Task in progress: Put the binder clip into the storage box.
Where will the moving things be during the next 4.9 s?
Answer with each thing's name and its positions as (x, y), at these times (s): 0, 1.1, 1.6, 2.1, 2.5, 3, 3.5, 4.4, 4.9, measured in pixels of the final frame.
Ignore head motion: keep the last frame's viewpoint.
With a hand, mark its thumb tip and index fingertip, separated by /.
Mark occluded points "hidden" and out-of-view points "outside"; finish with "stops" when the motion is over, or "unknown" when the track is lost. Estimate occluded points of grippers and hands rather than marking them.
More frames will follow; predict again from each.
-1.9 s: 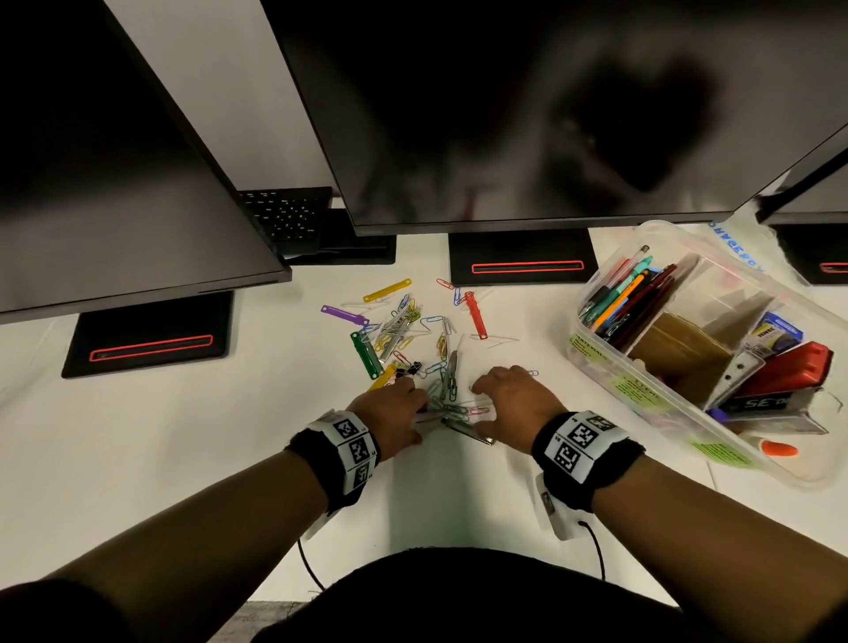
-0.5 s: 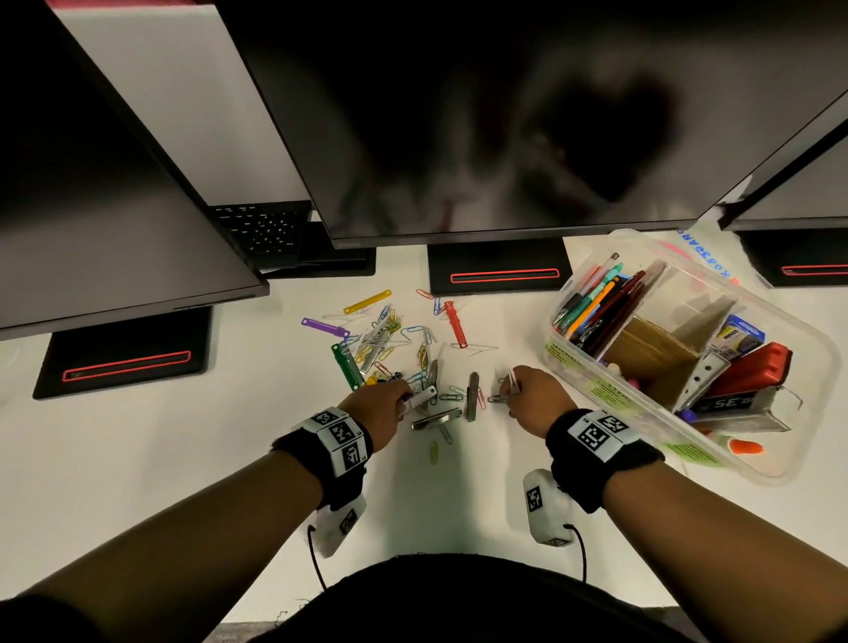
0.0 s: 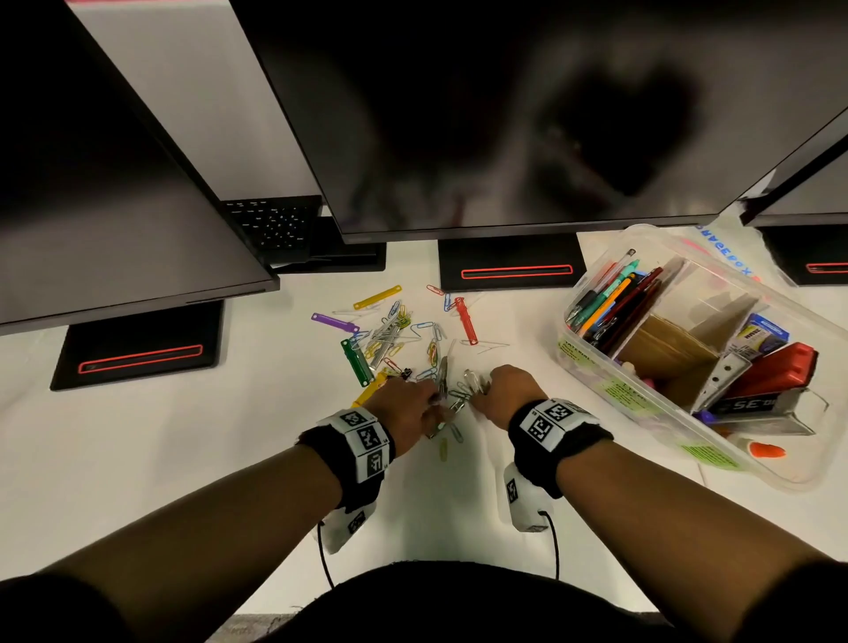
bunch of silver metal fasteners: (453, 396) (436, 359) (589, 292) (710, 304) hidden hidden hidden hidden hidden
yellow plastic fastener strip: (371, 387) (371, 387) (371, 387) (371, 387) (371, 387) (371, 387) (371, 387) (373, 393) (355, 352)
left hand: (450, 405)/(436, 399) (413, 361)/(411, 372) (554, 275)/(542, 293) (692, 297)/(690, 318) (697, 283)/(683, 286) (533, 286)/(539, 289) (358, 344)/(363, 343) (371, 386)/(362, 381) (336, 358)/(349, 354)
right hand: (469, 396)/(490, 393) (452, 362)/(458, 356) (595, 283)/(579, 299) (708, 311)/(701, 325) (721, 306)/(718, 302) (657, 318)/(681, 328) (590, 292)/(597, 292) (457, 374)/(458, 356) (437, 348)/(443, 320)

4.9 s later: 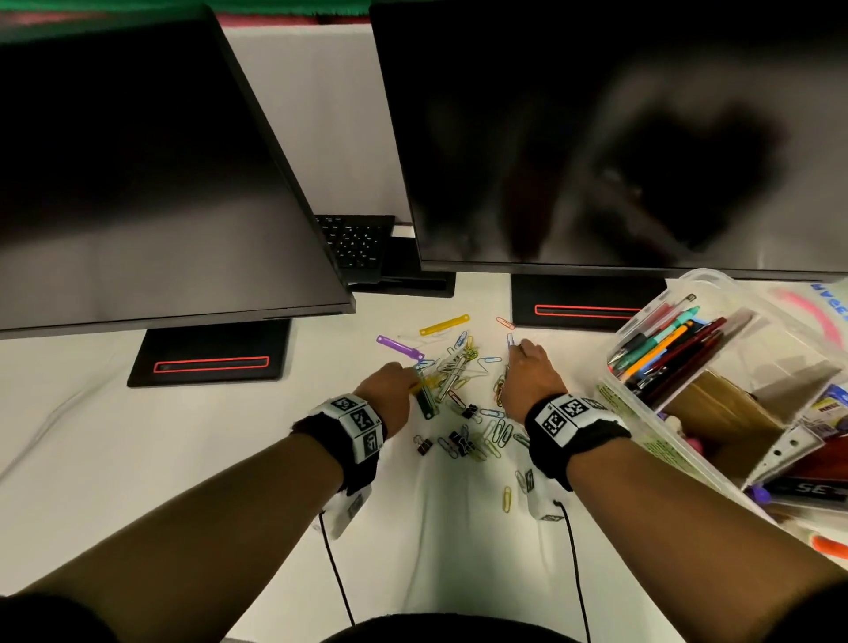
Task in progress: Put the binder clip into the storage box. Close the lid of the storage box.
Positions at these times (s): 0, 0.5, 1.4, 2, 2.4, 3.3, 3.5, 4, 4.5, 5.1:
bunch of paper clips and black binder clips: (466, 414) (466, 414) (463, 437) (475, 460) (475, 460) (470, 467) (474, 462) (496, 468) stops
purple plastic fastener strip: (399, 347) (413, 353) (382, 384) (396, 409) (417, 398) hidden hidden hidden (601, 302) hidden
yellow plastic fastener strip: (444, 325) (443, 326) (480, 392) (490, 417) (491, 428) hidden hidden (534, 435) (671, 382) hidden
yellow plastic fastener strip: (424, 384) (401, 347) hidden hidden (414, 390) (452, 410) (469, 397) (523, 358) (605, 298) hidden
green plastic fastener strip: (423, 399) (423, 399) (432, 435) (433, 458) (433, 458) (433, 458) (433, 458) (433, 458) (433, 458) hidden
bunch of white plastic strips: hidden hidden hidden hidden hidden (470, 425) (477, 418) (509, 397) (656, 325) hidden
left hand: (401, 387)/(414, 382) (382, 356)/(387, 345) (393, 421)/(426, 378) (396, 386)/(373, 376) (401, 403)/(401, 378) (452, 416)/(437, 408) (445, 419)/(440, 409) (469, 375)/(463, 388) (622, 316)/(623, 323) (816, 325)/(774, 332)
right hand: (506, 386)/(512, 356) (470, 357)/(459, 324) (514, 444)/(481, 388) (517, 417)/(502, 394) (516, 426)/(508, 409) (486, 431)/(481, 416) (496, 419)/(497, 415) (513, 394)/(509, 403) (655, 324)/(634, 324) (799, 358)/(813, 357)

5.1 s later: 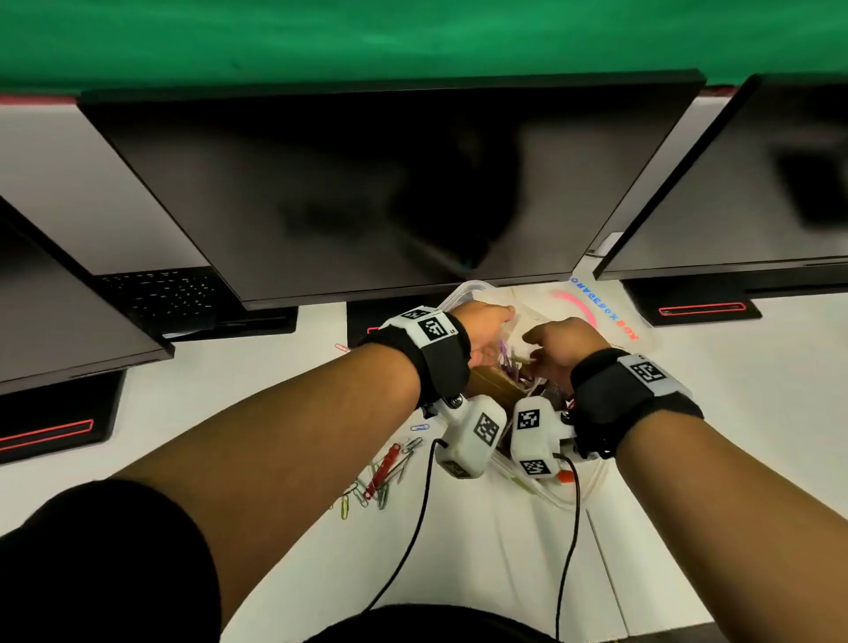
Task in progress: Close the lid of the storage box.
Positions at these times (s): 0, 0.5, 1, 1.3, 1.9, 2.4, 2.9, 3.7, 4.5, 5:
bunch of paper clips and black binder clips: (371, 487) (371, 487) (325, 477) (334, 474) (340, 473) (348, 468) (344, 477) stops
red plastic fastener strip: (383, 469) (383, 469) (376, 484) (379, 473) (376, 442) (386, 427) (369, 437) (358, 422) (360, 402) (357, 410)
white plastic strip: hidden hidden hidden hidden hidden hidden (284, 467) hidden hidden (288, 439)
left hand: (516, 310)/(507, 321) (342, 372)/(344, 379) (281, 484)/(270, 476) (285, 462)/(283, 455) (322, 444)/(320, 444) (328, 443)/(329, 439) (299, 422)/(304, 416) (260, 461)/(272, 463) (273, 454)/(273, 454) (280, 440)/(276, 438)
right hand: (524, 336)/(528, 334) (382, 355)/(378, 367) (374, 475)/(370, 465) (376, 466)/(384, 454) (366, 450)/(371, 436) (379, 425)/(384, 427) (353, 453)/(356, 441) (341, 430)/(343, 416) (343, 416)/(342, 410) (342, 426)/(337, 424)

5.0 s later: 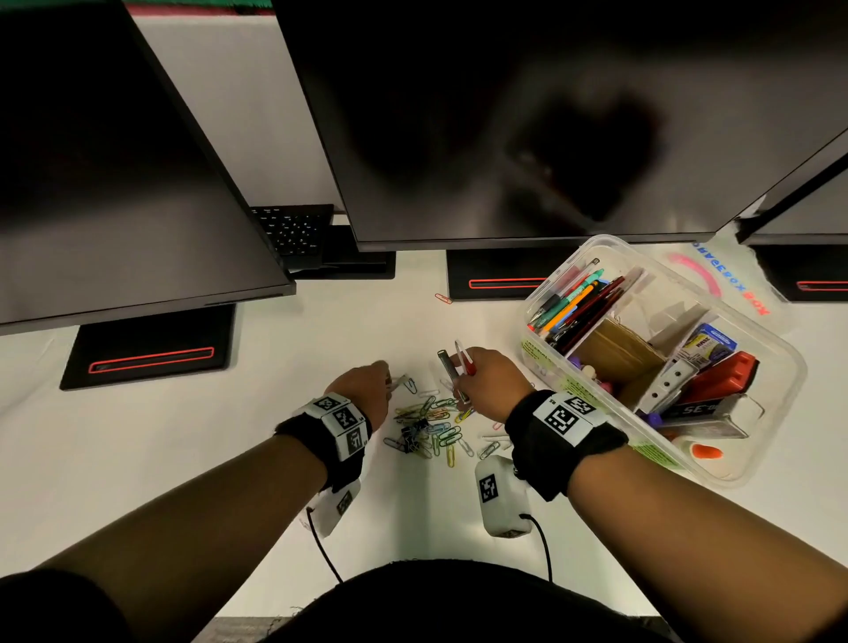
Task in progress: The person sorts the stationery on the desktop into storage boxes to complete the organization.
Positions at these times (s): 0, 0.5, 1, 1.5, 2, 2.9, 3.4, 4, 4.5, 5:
red plastic fastener strip: (466, 362) (594, 346) (678, 346) (666, 341) (654, 336) stops
green plastic fastener strip: (449, 369) (555, 299) (588, 309) (620, 319) (632, 305) stops
white plastic strip: (396, 383) (520, 297) (661, 280) hidden hidden hidden hidden hidden hidden hidden
silver metal fastener strip: hidden (508, 437) (508, 437) (508, 437) (508, 437) (501, 427) (497, 422) (655, 320) (646, 326) (656, 324)
left hand: (390, 384)/(384, 381) (523, 311)/(530, 319) (664, 298)/(664, 310) (623, 284)/(633, 302) (423, 367)/(418, 357) (423, 417)/(422, 384) (473, 389)/(478, 384) (511, 382)/(504, 375) (549, 349)/(551, 349) (535, 444)/(542, 439)
right hand: (462, 377)/(453, 374) (577, 306)/(565, 301) (680, 333)/(684, 330) (659, 317)/(650, 314) (472, 394)/(465, 375) (503, 401)/(492, 383) (523, 417)/(513, 421) (663, 312)/(668, 313) (656, 318)/(662, 316) (680, 326)/(666, 329)

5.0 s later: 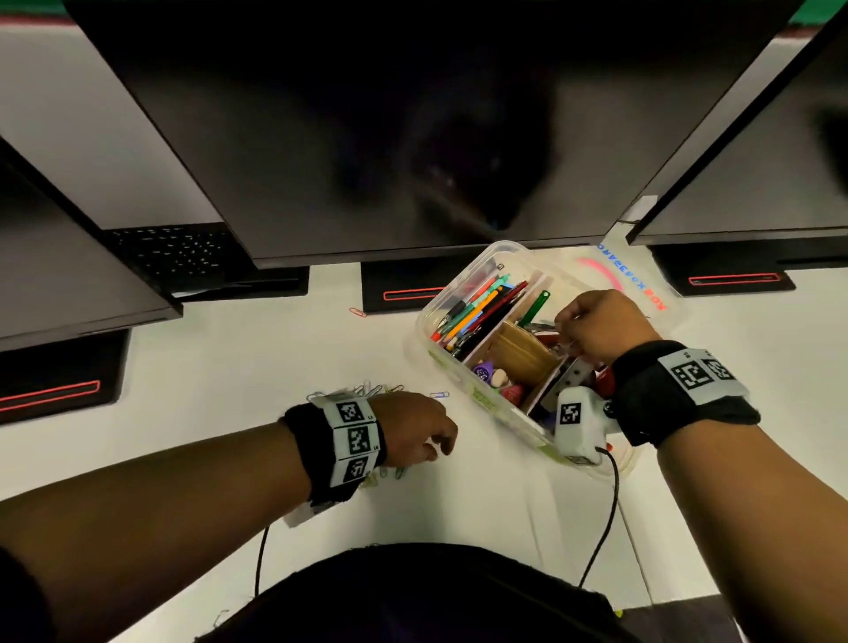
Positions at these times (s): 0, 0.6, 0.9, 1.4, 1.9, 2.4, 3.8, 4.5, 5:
bunch of paper clips and black binder clips: (365, 445) (365, 445) (365, 445) (365, 445) (365, 445) (365, 445) (360, 425) (368, 355) (492, 305)
white plastic strip: (456, 572) (464, 584) (463, 528) (474, 334) hidden hidden hidden hidden hidden
silver metal fastener strip: (546, 326) (547, 338) (523, 317) (481, 332) hidden hidden hidden hidden hidden
left hand: (438, 455)/(449, 450) (446, 569)/(463, 555) (451, 500)/(444, 494) (458, 329)/(458, 321) (418, 328)/(431, 322) (345, 347)/(364, 313) (353, 435)/(350, 397) (347, 362)/(362, 361) (480, 314)/(495, 304)
right hand: (567, 326)/(557, 330) (564, 334)/(551, 337) (547, 316)/(535, 321) (496, 321)/(495, 330) (553, 303)/(550, 289) (401, 412)/(406, 403) (361, 426)/(354, 404) (379, 348)/(373, 351) (508, 310)/(492, 306)

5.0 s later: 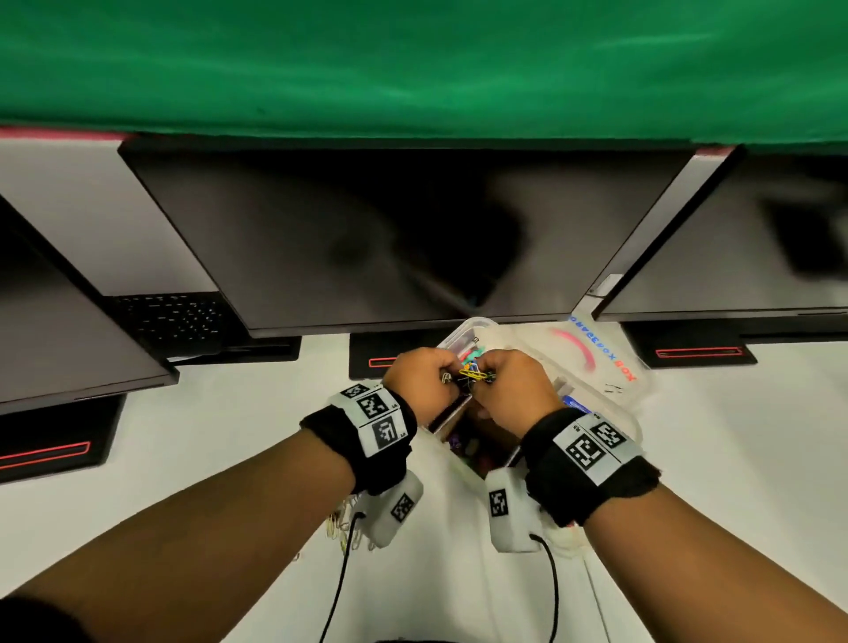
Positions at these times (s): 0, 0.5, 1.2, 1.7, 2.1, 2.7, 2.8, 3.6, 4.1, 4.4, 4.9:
bunch of paper clips and black binder clips: (468, 375) (512, 399) stops
small bunch of paper clips and binder clips: (343, 526) (343, 526) (343, 526) (334, 503) (339, 495) (349, 478) (354, 460) (484, 365) (512, 401) stops
left hand: (451, 387)/(466, 378) (504, 381)/(513, 357) (326, 472)/(324, 445) (316, 545)/(309, 472) (332, 523)/(334, 459) (339, 469)/(350, 466) (341, 453)/(352, 451) (473, 368)/(481, 367) (499, 378)/(510, 367) (437, 375)/(452, 367) (341, 478)/(344, 451)
right hand: (476, 384)/(463, 379) (536, 384)/(523, 369) (359, 474)/(357, 455) (339, 562)/(357, 476) (342, 513)/(349, 461) (361, 471)/(357, 474) (364, 454)/(360, 455) (500, 375)/(491, 375) (546, 385)/(533, 371) (494, 381)/(483, 379) (366, 503)/(376, 471)

